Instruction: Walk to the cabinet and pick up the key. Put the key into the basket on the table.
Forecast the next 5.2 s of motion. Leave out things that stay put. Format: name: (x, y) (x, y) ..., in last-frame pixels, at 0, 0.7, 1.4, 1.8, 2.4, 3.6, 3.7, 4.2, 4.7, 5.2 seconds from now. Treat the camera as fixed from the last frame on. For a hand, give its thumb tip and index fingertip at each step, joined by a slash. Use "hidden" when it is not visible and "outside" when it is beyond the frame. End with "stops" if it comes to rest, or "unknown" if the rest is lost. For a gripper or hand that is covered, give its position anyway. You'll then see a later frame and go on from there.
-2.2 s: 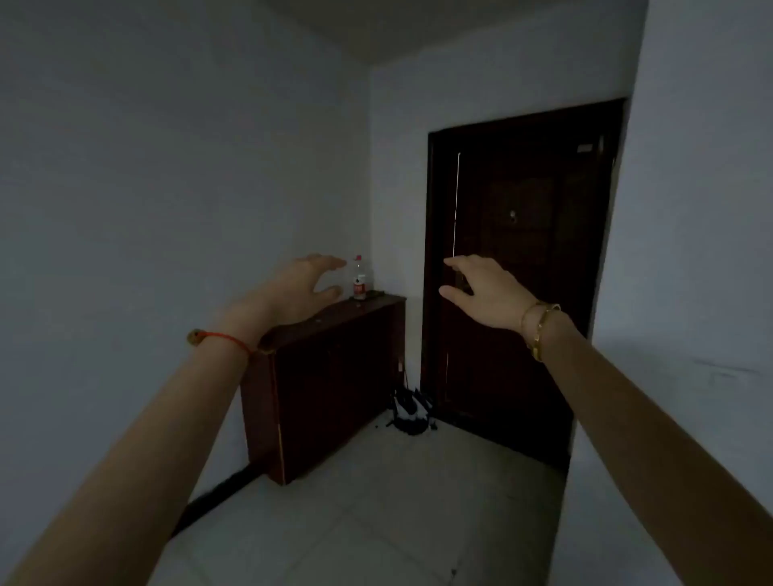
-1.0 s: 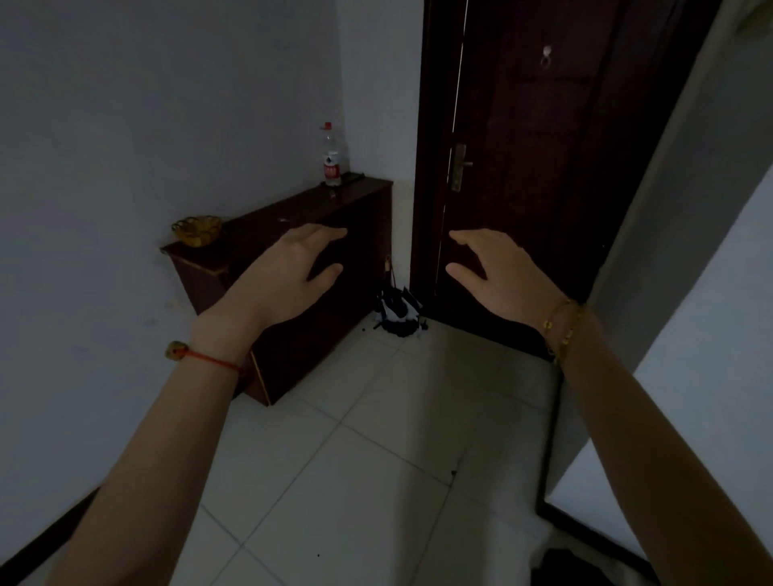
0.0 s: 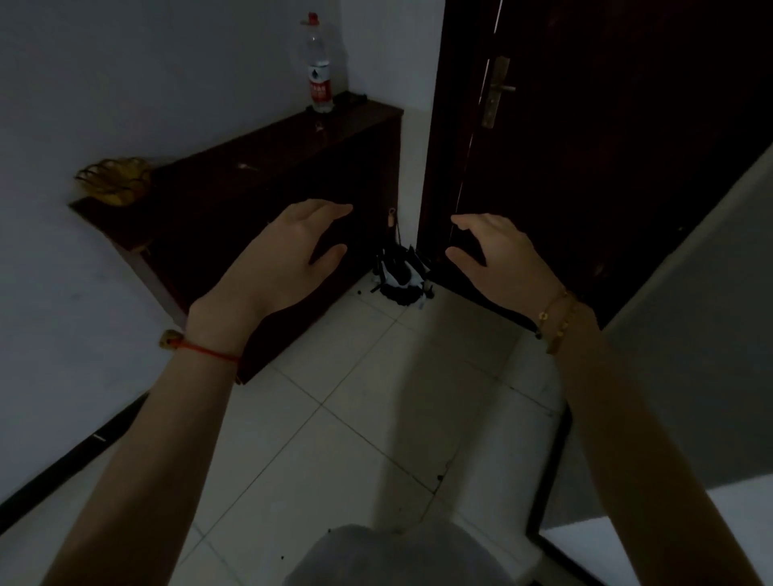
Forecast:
silver key with ring: (319, 124) (319, 124) (319, 124) (319, 124) (319, 124) (319, 124) (319, 125) (318, 119) (314, 110) (297, 118)
left hand: (344, 245)/(349, 202) (333, 184)/(333, 157) (320, 124)/(320, 106) (321, 108)/(318, 94) (326, 90)/(319, 78) (318, 127)/(312, 129) (318, 127)/(312, 128) (318, 125)/(316, 122) (320, 117)/(317, 118) (308, 121)/(305, 126)
right hand: (451, 249)/(457, 219) (415, 180)/(418, 168) (377, 116)/(379, 108) (370, 104)/(370, 98) (359, 81)/(354, 76) (321, 117)/(322, 119) (320, 119)/(323, 121) (317, 113)/(317, 114) (313, 105)/(313, 106) (294, 113)/(292, 117)

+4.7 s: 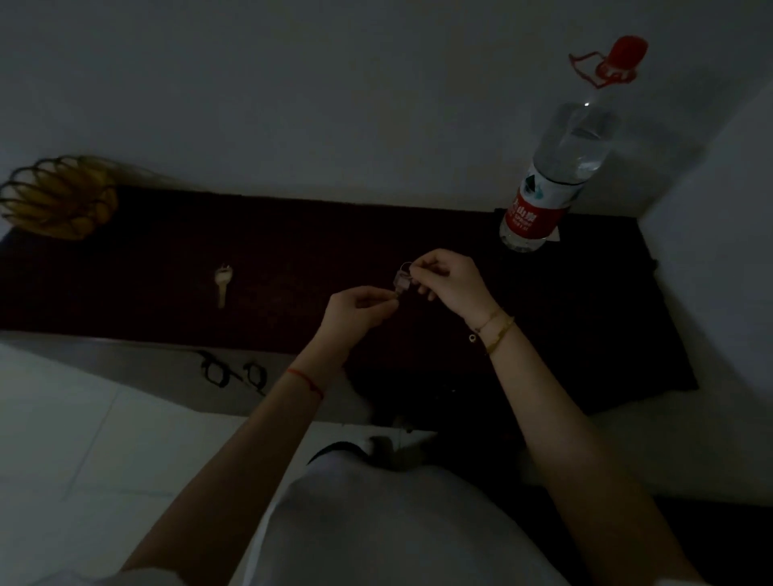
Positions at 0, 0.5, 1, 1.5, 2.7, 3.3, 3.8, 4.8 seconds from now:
silver key with ring: (402, 280) (293, 304) (48, 362) outside outside (40, 184) (68, 206) (70, 207)
left hand: (395, 306)/(395, 299) (296, 334)/(297, 328) (61, 395)/(63, 385) outside outside (22, 191)/(25, 191) (4, 185)/(11, 185) outside/(2, 195)
right hand: (412, 269)/(411, 270) (296, 289)/(298, 288) (41, 348)/(51, 343) outside outside (40, 170)/(56, 175) (61, 187)/(67, 195) (67, 198)/(82, 189)

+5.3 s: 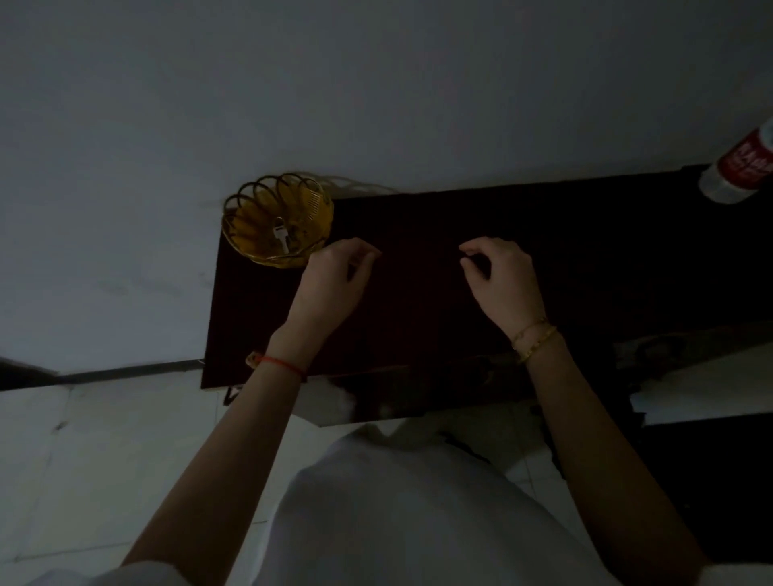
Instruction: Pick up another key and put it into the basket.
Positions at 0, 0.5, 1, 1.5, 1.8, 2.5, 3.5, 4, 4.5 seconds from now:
brass-colored key: (480, 285) (480, 285) (480, 285) (477, 283) (483, 277) (472, 263) (302, 241) (277, 208) (295, 229)
left hand: (371, 254)/(376, 249) (451, 271)/(451, 262) (493, 291)/(479, 291) (491, 295)/(473, 296) (494, 294)/(479, 295) (486, 288)/(475, 280) (300, 256)/(300, 256) (274, 221)/(272, 221) (253, 211)/(256, 209)
right hand: (466, 259)/(463, 245) (521, 242)/(514, 230) (504, 256)/(495, 248) (485, 266)/(477, 263) (485, 257)/(486, 257) (475, 243)/(470, 241) (303, 217)/(301, 217) (277, 188)/(274, 188) (293, 208)/(288, 209)

